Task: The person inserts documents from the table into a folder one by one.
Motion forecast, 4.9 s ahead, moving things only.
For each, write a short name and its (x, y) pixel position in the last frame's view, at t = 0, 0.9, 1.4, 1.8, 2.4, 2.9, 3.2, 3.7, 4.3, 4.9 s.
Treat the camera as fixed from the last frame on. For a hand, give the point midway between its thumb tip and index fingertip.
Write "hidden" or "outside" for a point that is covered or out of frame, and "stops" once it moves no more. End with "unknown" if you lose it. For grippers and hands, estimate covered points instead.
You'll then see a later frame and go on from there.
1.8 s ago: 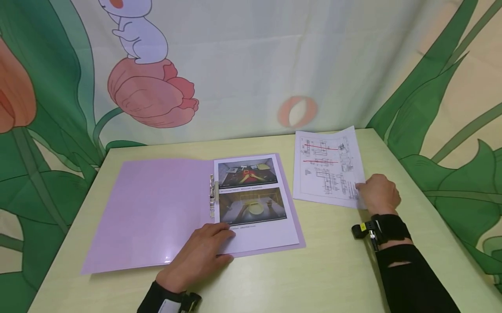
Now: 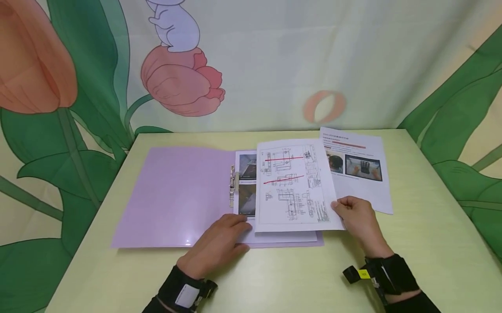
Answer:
technical drawing sheet with red lines: (294, 184) (275, 193) stops
left hand: (248, 233) (232, 231) (230, 227) (243, 232) stops
right hand: (330, 202) (310, 207) (307, 208) (306, 209) (317, 203) (360, 187) (373, 191) (375, 191) (380, 190) (385, 186)

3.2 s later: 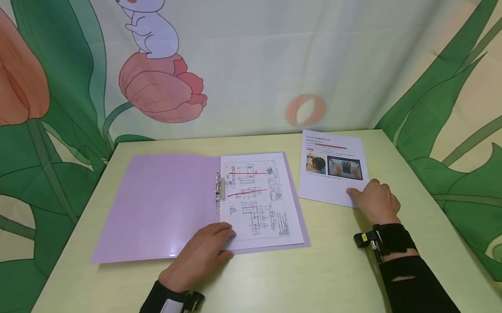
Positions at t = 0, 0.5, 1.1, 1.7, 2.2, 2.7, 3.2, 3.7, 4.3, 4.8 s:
printed sheet with text and two photos: (335, 168) (335, 168) (334, 168) (334, 167) (334, 162) (301, 170) (274, 190) (259, 197) stops
left hand: (232, 242) (233, 241) (233, 241) (233, 240) (233, 240) (233, 240) (233, 239) (219, 230) (220, 231) (225, 235)
right hand: (355, 189) (357, 190) (361, 189) (365, 184) (359, 181) (330, 192) (306, 209) (295, 214) stops

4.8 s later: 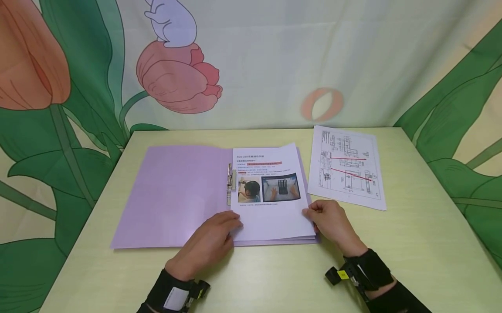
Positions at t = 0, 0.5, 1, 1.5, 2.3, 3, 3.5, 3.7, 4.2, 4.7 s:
technical drawing sheet with red lines: (347, 166) (347, 166) (347, 166) (347, 166) (347, 166) (345, 165) (349, 163) (350, 157) (348, 143) (308, 164)
right hand: (303, 211) (303, 212) (314, 202) (353, 185) (363, 189) (377, 189) (382, 180) (381, 176) (380, 170) (339, 190)

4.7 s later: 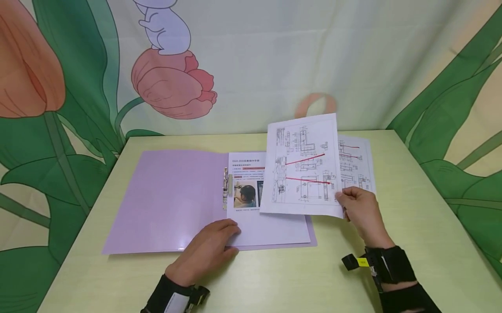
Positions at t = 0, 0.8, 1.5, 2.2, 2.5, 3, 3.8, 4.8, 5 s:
technical drawing sheet with red lines: (303, 168) (281, 190) (266, 196) stops
technical drawing sheet with red lines: (355, 165) (355, 165) (355, 165) (355, 165) (355, 165) (355, 165) (355, 165) (340, 167) (341, 167)
left hand: (237, 237) (235, 236) (229, 228) (230, 228) (235, 230) stops
right hand: (334, 193) (314, 209) (299, 213) (299, 214) (299, 214) (325, 195) (356, 198) (370, 197) (371, 197)

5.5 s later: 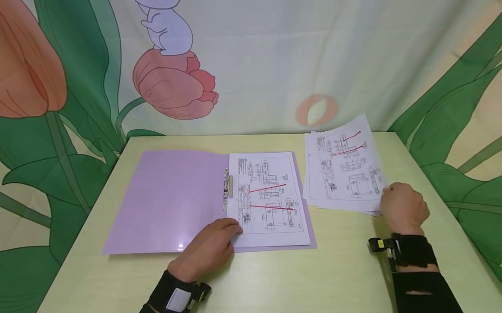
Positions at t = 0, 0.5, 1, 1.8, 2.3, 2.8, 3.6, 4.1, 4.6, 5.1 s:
technical drawing sheet with red lines: (347, 168) (346, 159) (314, 168) (286, 195) (278, 195) (267, 196) stops
left hand: (235, 232) (235, 232) (235, 232) (234, 231) (224, 228) (223, 230) (225, 229) (239, 231) (239, 232) unknown
right hand: (383, 191) (377, 188) (344, 199) (320, 218) (313, 220) (303, 221) (300, 222) (302, 221) (341, 195) (357, 194)

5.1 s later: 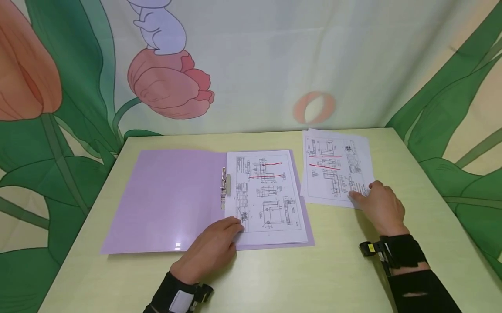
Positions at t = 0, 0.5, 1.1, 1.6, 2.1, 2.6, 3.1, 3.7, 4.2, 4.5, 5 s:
technical drawing sheet with red lines: (339, 168) (339, 168) (337, 168) (335, 168) (338, 155) (315, 160) (293, 178) (277, 191) (262, 194) stops
right hand: (355, 192) (359, 193) (360, 194) (365, 192) (365, 182) (346, 189) (324, 203) (310, 214) (297, 219) stops

